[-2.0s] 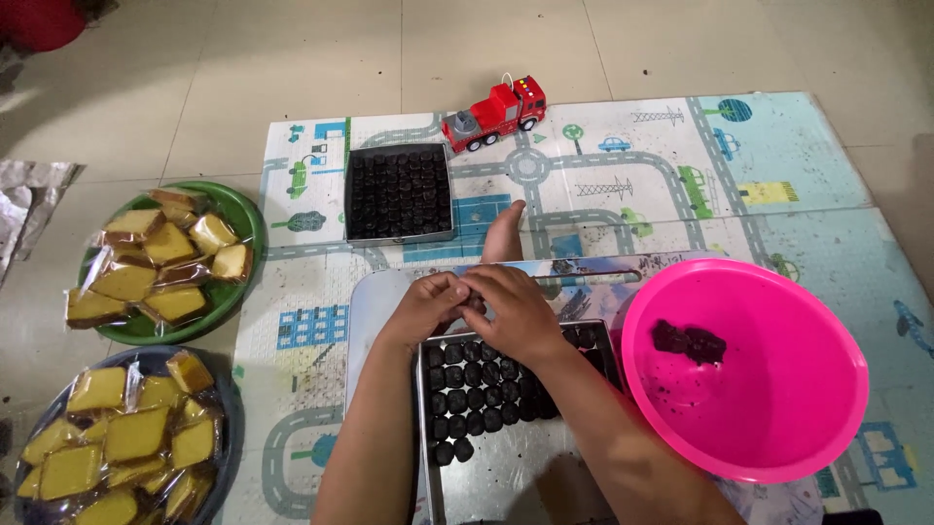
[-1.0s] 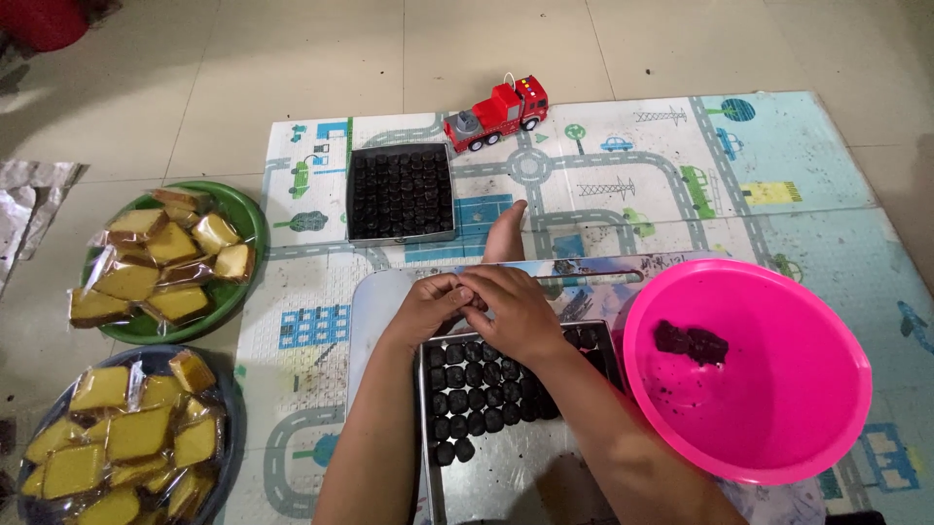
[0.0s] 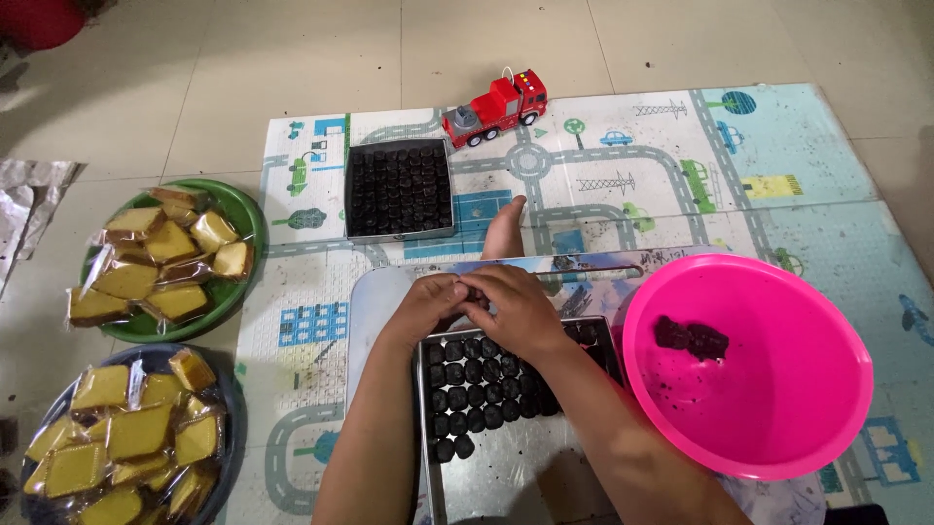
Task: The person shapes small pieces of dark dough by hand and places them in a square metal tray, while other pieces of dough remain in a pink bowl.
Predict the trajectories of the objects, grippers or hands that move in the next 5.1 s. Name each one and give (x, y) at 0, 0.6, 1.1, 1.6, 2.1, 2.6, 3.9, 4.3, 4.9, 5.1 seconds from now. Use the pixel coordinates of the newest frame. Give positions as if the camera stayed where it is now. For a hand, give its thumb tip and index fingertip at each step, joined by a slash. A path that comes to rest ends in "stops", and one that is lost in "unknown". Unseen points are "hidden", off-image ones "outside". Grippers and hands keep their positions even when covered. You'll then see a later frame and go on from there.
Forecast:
small dark dough piece: (473, 295) (475, 297) (475, 302) (475, 300) (471, 296) (470, 293) (471, 276) (468, 277) (466, 279) (464, 285)
left hand: (466, 281)/(462, 298) (468, 281)/(463, 299) (471, 284)/(468, 301) (467, 286)/(470, 298) (466, 280)/(468, 294) (463, 281)/(465, 281) (457, 281)/(464, 263) stops

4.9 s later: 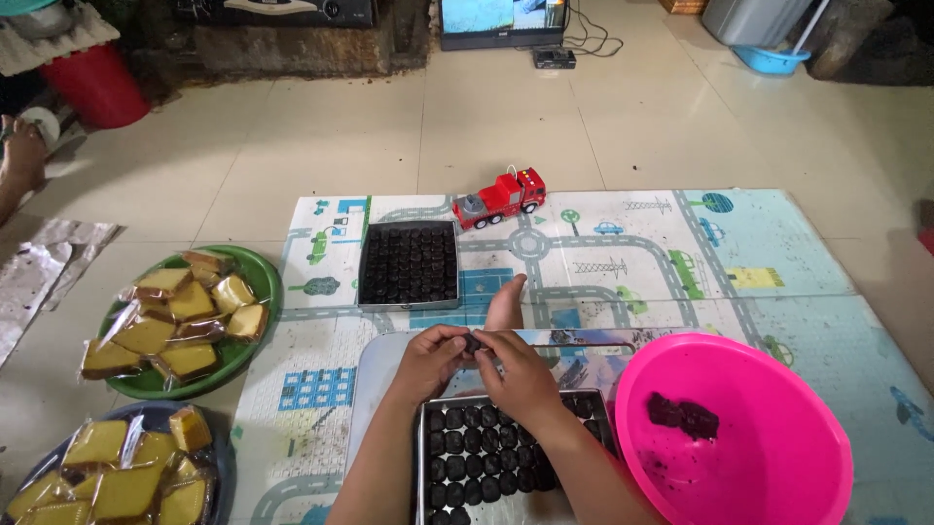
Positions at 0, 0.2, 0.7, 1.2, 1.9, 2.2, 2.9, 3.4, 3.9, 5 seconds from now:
small dark dough piece: (473, 343) (471, 347) (473, 354) (476, 357) (478, 361) stops
left hand: (465, 339)/(468, 328) (468, 342)/(471, 332) (471, 351)/(470, 330) (471, 357)/(470, 328) (473, 357)/(474, 324) (471, 357)/(469, 323) (470, 352)/(465, 365) (470, 355)/(466, 368) (471, 355)/(464, 361) (472, 360)/(465, 370)
right hand: (481, 354)/(471, 329) (480, 356)/(472, 342) (471, 370)/(461, 337) (472, 368)/(467, 336) (472, 371)/(466, 341) (470, 372)/(465, 340) (467, 369)/(465, 334) (467, 372)/(464, 334) stops

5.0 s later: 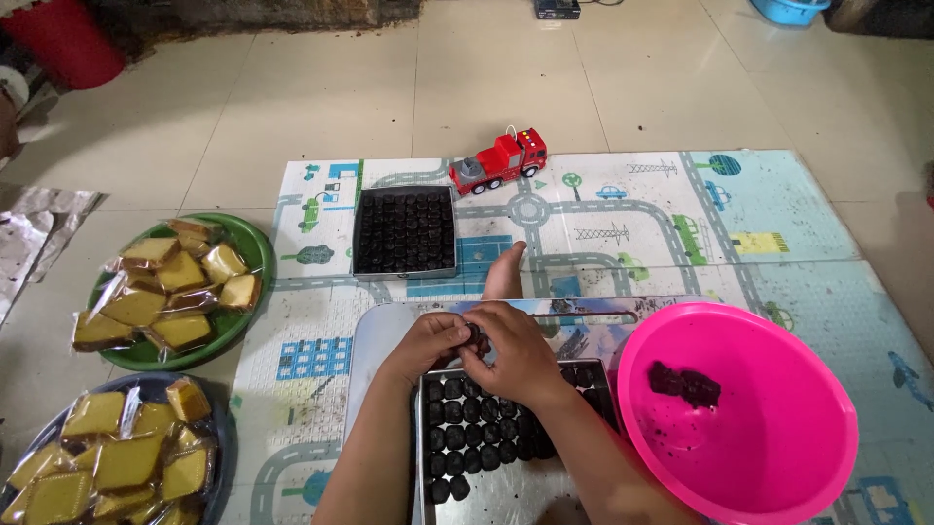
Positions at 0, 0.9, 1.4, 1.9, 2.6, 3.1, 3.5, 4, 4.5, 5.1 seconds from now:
small dark dough piece: (476, 337) (473, 336) (479, 343) (479, 344) (480, 344) (476, 340) (492, 419) (480, 480) stops
left hand: (468, 331)/(461, 340) (471, 325)/(458, 338) (471, 330)/(466, 342) (471, 332)/(461, 346) (473, 334)/(467, 344) (465, 326)/(472, 340) (439, 310)/(465, 314) (446, 311)/(467, 311) (452, 304)/(470, 301) (453, 306)/(471, 301)
right hand: (461, 349)/(461, 311) (466, 346)/(463, 315) (463, 351)/(457, 316) (465, 345)/(457, 319) (465, 353)/(467, 318) (468, 348)/(463, 322) (471, 435)/(493, 409) (494, 497)/(487, 467) (487, 494)/(487, 468) (498, 506)/(498, 470)

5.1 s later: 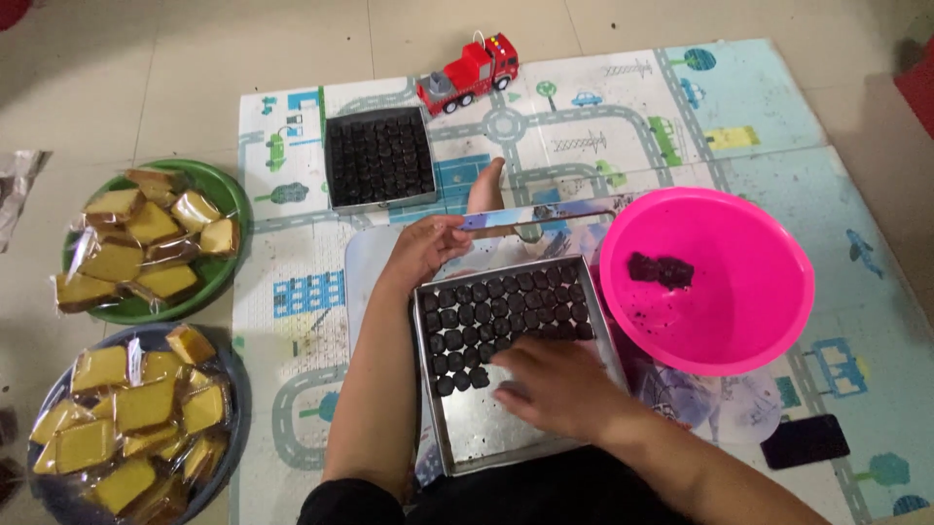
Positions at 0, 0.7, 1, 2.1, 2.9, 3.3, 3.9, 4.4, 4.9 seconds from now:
dark dough lump: (644, 268) (644, 268) (638, 272) (639, 285) (641, 291) stops
right hand: (502, 395)/(500, 365) (685, 308)/(661, 256) (651, 307)/(637, 261) (635, 277)/(634, 302) (652, 299)/(640, 283) (639, 299)/(628, 281) (637, 305)/(627, 291) (649, 305)/(636, 296) (653, 301)/(636, 292)

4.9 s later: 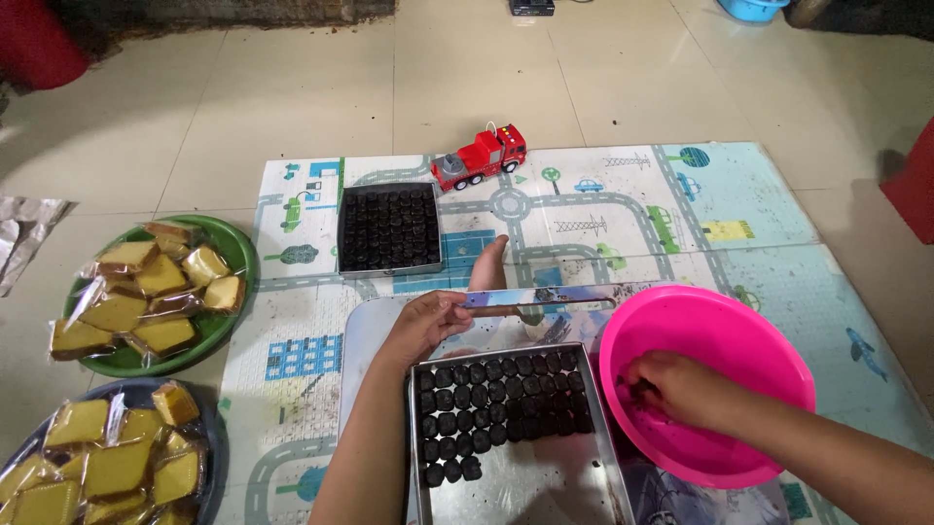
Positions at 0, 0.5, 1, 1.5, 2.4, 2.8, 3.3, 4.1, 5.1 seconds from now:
small dark dough piece: hidden hidden hidden (655, 377) (684, 388) (684, 387) (666, 400) hidden (742, 410)
right hand: (648, 397)/(631, 386) (646, 399)/(631, 383) (647, 394)/(638, 390) (647, 386)/(631, 378) (686, 377)/(668, 378) (687, 378)/(668, 374) (667, 400)/(654, 398) (686, 405)/(674, 424) (730, 431)/(729, 391)

